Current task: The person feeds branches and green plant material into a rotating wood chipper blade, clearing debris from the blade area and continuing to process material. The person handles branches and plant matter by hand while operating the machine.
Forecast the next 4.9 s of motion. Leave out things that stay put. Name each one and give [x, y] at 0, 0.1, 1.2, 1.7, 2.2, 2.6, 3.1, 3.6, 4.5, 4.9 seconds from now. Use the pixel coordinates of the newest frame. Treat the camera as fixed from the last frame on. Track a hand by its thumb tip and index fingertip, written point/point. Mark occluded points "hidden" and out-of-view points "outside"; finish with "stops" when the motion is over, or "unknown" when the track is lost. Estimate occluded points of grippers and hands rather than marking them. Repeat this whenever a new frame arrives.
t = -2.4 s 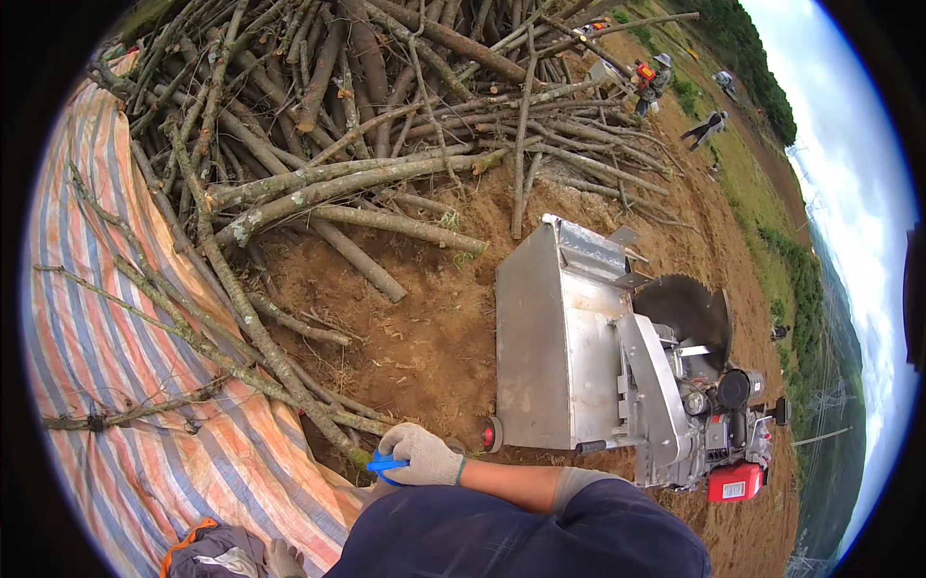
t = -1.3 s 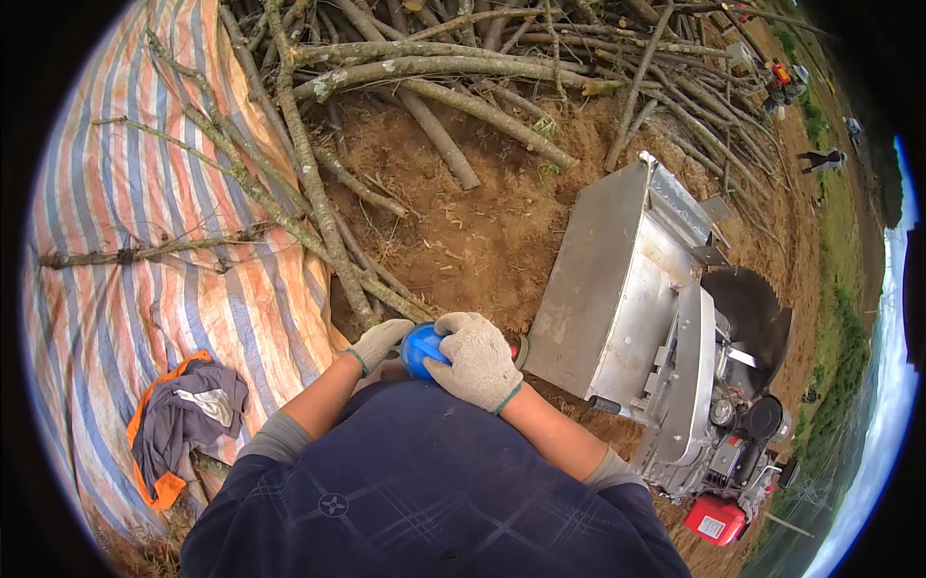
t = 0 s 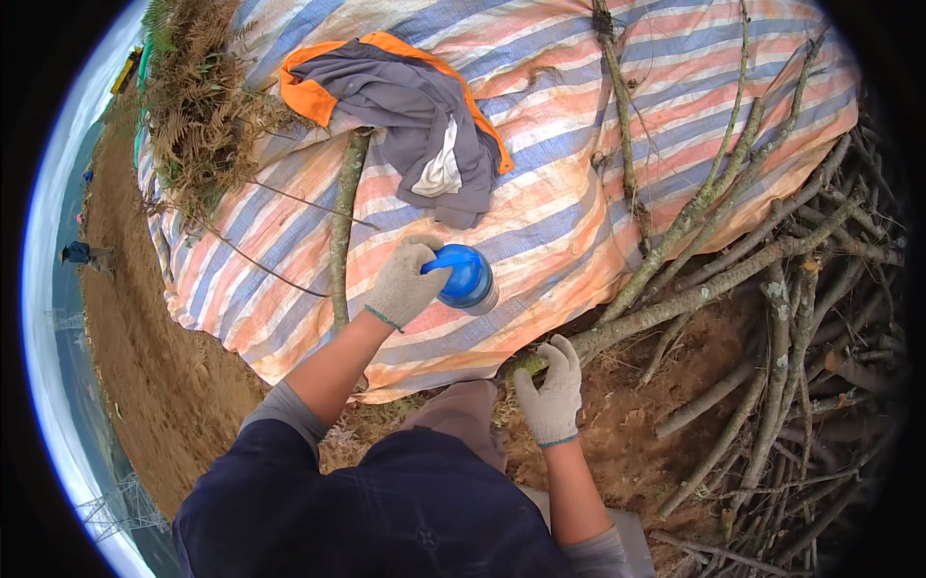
water bottle with blue lid: [464, 277] [438, 233] hidden hidden hidden hidden hidden hidden hidden hidden
left hand: [448, 279]/[435, 280] [422, 226]/[408, 228] [473, 222]/[457, 191] [582, 518]/[613, 508] [393, 544]/[396, 538] [331, 538]/[336, 532] [336, 572]/[340, 568] outside outside outside
right hand: [526, 373]/[543, 354] [528, 413]/[532, 404] [502, 494]/[500, 489] [371, 501]/[368, 491] [345, 448]/[347, 438] [333, 442]/[336, 433] [282, 505]/[283, 499] [313, 553]/[314, 551] outside outside

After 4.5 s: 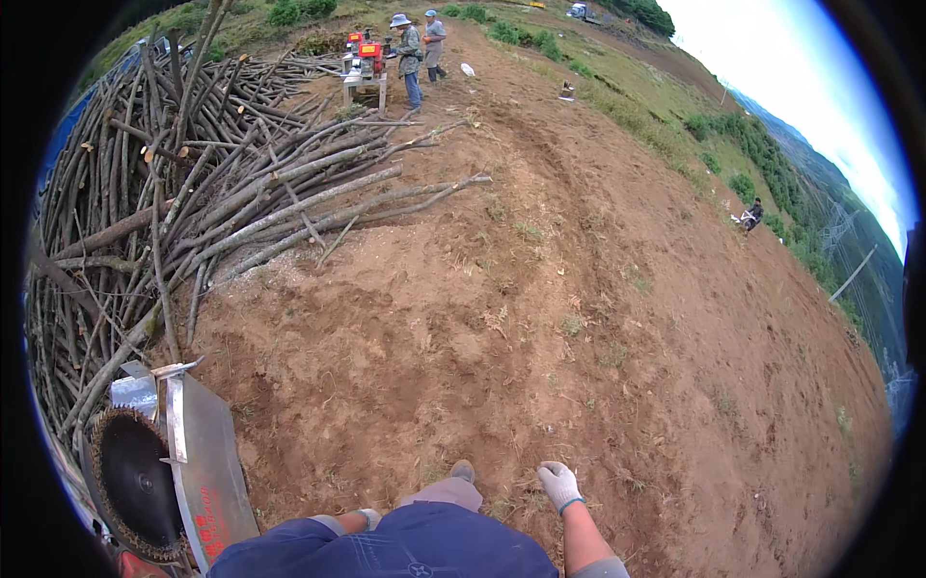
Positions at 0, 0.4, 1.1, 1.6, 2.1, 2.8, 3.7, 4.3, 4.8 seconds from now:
left hand: [388, 531]/[381, 527] [482, 354]/[479, 353] [504, 313]/[494, 320] [557, 194]/[555, 200] [545, 194]/[540, 201] [523, 136]/[522, 140] [490, 126]/[490, 129] [470, 94]/[465, 96] [455, 92]/[450, 94]
right hand: [540, 470]/[539, 467] [574, 495]/[581, 497] [628, 227]/[627, 226] [616, 253]/[614, 256] [600, 166]/[600, 168] [582, 171]/[583, 174] [510, 106]/[511, 109] [483, 101]/[483, 104] [473, 114]/[480, 115]

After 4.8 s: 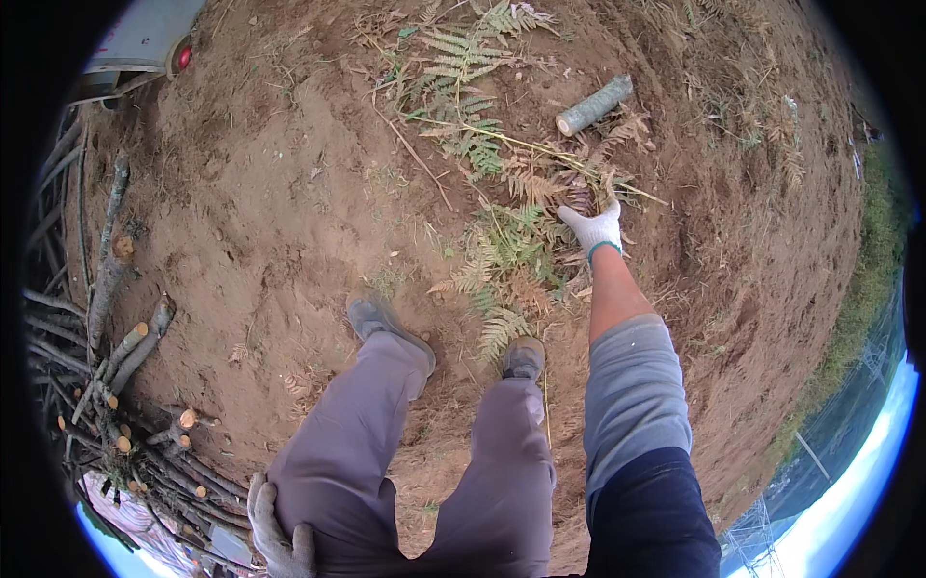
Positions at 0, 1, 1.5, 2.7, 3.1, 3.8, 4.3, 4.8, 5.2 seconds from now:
bunch of fern fronds: [499, 152] [534, 276] hidden hidden hidden hidden hidden hidden hidden
left hand: [295, 530]/[267, 486] [302, 463]/[300, 433] [166, 514]/[169, 424] unknown
right hand: [560, 210]/[611, 199] [534, 400]/[549, 389] [703, 356]/[701, 322] unknown

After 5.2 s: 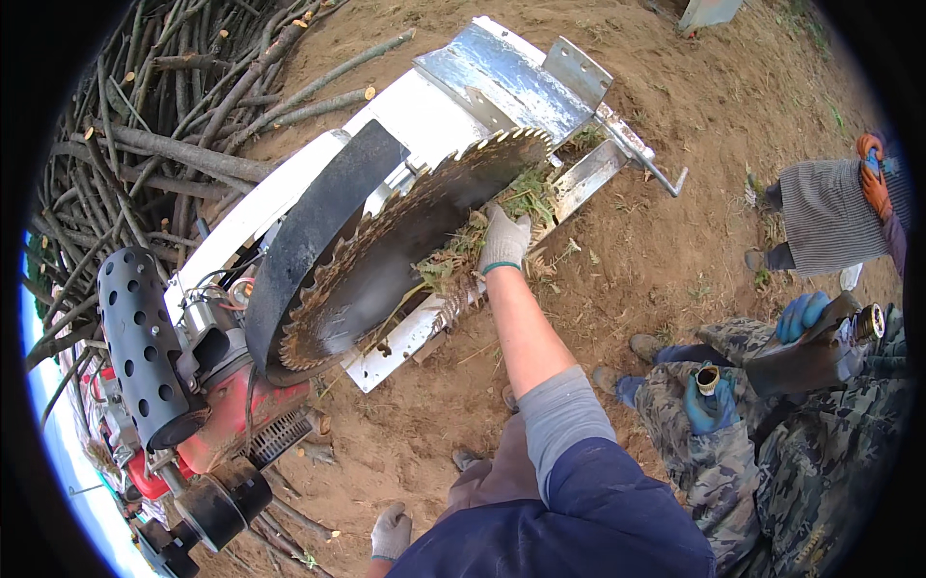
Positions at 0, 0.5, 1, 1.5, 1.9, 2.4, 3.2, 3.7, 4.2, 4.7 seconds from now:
bunch of fern fronds: [499, 224] [504, 201] [476, 209] [507, 184] [493, 210] [418, 280] [410, 266] [457, 246] [469, 224] [429, 290]
toothed circular saw blade: [405, 253] [386, 258] [366, 263] [374, 267] [392, 258] [470, 221] [409, 283] [442, 263] [432, 263] [432, 257]
left hand: [404, 522]/[401, 510] [430, 270]/[444, 202] [397, 180]/[392, 170] [345, 218]/[341, 210] [349, 213]/[341, 207] [481, 149]/[470, 147] [344, 385]/[332, 370] [338, 365]/[343, 362] [337, 359]/[338, 354] [336, 370]/[333, 363]
right hand: [492, 206]/[513, 211] [424, 232]/[448, 222] [456, 205]/[486, 201] [497, 175]/[524, 180] [510, 187]/[519, 195] [373, 304]/[399, 285] [369, 304]/[378, 288] [414, 257]/[440, 241] [440, 222]/[483, 214] [395, 310]/[421, 290]

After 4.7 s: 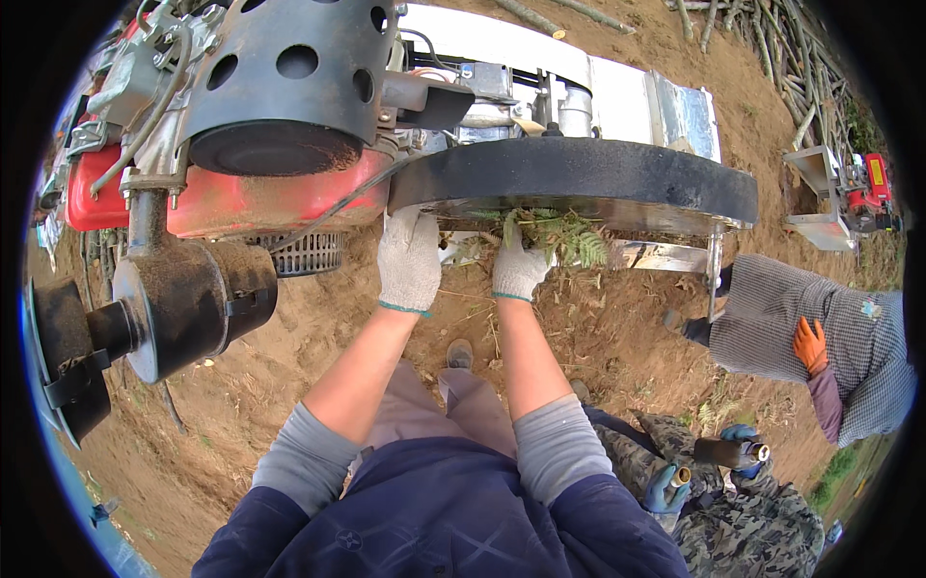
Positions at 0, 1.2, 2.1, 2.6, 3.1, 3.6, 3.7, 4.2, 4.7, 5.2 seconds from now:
bunch of fern fronds: [547, 237] [531, 227] [605, 228] [652, 230] [598, 234] [666, 245] [661, 239] [483, 270] [441, 245] [453, 243]
toothed circular saw blade: [557, 212] [584, 204] [634, 210] [587, 202] [602, 209] [614, 213] [612, 206] [592, 229] stops
left hand: [429, 232]/[431, 224] [404, 220]/[398, 233] [390, 204]/[392, 214] [386, 203]/[382, 223] [389, 210]/[390, 224] [396, 217]/[396, 225] [400, 217]/[402, 220] [407, 344]/[395, 308] [324, 454]/[315, 438] [333, 446]/[329, 431]
right hand: [508, 226]/[534, 229] [525, 214]/[513, 216] [548, 207]/[584, 198] [641, 218]/[646, 224] [623, 216]/[637, 210] [695, 237]/[678, 237] [662, 227]/[653, 229] [471, 274]/[473, 279] [420, 240]/[430, 230] [436, 252]/[440, 243]

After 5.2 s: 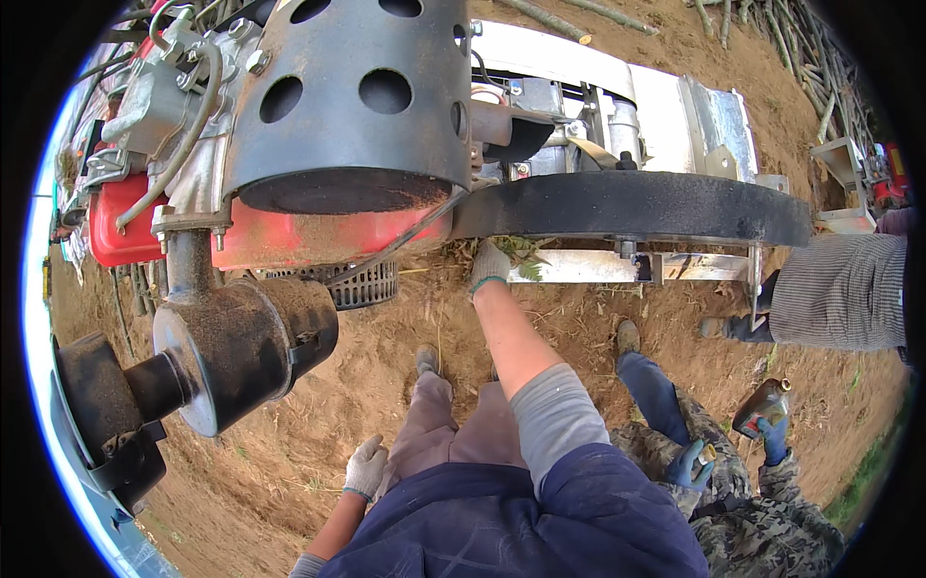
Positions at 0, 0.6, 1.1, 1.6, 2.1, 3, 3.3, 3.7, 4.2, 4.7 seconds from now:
bunch of fern fronds: [495, 254] [510, 252] [585, 300] [577, 319] [568, 337] [656, 303] [612, 334] [581, 341] [639, 287] [654, 228]
toothed circular saw blade: [625, 241] [625, 241] [625, 241] [625, 241] [691, 264] [619, 210] [618, 211] [544, 207] [558, 204] [529, 184]
left hand: [381, 451]/[378, 437] [382, 443]/[380, 433] [396, 443]/[395, 435] [723, 316]/[743, 268] [781, 261]/[777, 247] [738, 196]/[733, 179] [756, 226]/[747, 200] [658, 227]/[657, 203] [647, 210]/[624, 175] [639, 213]/[614, 173]
right hand: [479, 264]/[482, 255] [473, 236]/[478, 232] [588, 282]/[589, 286] [546, 281]/[536, 259] [541, 341]/[542, 335] [643, 289]/[642, 290] [592, 323]/[590, 326] [560, 329]/[562, 329] [631, 270]/[625, 271] [641, 217]/[635, 220]

